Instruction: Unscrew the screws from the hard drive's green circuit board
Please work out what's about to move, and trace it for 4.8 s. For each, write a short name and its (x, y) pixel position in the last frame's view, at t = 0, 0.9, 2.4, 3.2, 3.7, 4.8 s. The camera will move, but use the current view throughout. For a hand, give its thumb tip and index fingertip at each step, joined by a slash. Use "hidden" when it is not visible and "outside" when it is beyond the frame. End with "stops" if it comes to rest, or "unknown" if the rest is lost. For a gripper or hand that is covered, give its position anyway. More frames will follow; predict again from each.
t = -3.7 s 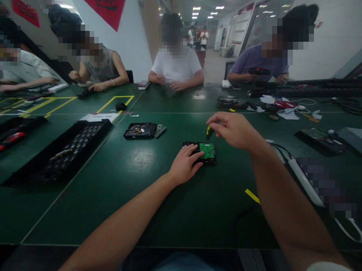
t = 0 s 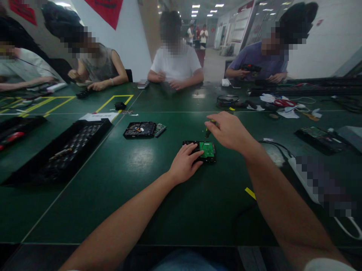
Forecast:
right hand: (207, 122)/(205, 122) (211, 121)/(207, 123) (209, 124)/(212, 124) (207, 121)/(208, 127) (207, 132)/(207, 128) (206, 131)/(207, 124)

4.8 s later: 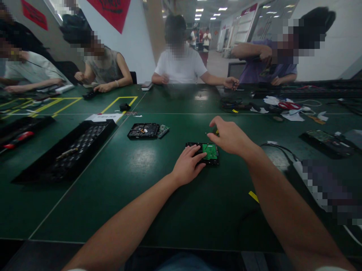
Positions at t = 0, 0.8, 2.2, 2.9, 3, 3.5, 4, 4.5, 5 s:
yellow and black screwdriver: (217, 132) (216, 132) (214, 133) (214, 131) (214, 131) (211, 134) stops
right hand: (209, 133)/(211, 126) (211, 132)/(210, 126) (208, 134)/(210, 127) (206, 134)/(209, 127) (207, 135)/(208, 128) (206, 126)/(204, 126) (206, 122)/(208, 125) (207, 125)/(208, 125) (212, 125)/(208, 124)

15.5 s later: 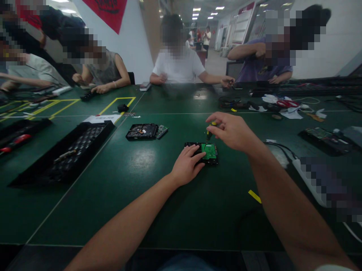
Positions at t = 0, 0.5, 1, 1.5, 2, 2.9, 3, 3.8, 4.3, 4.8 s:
right hand: (209, 128)/(207, 124) (208, 126)/(206, 129) (206, 130)/(206, 132) (207, 132)/(206, 129) stops

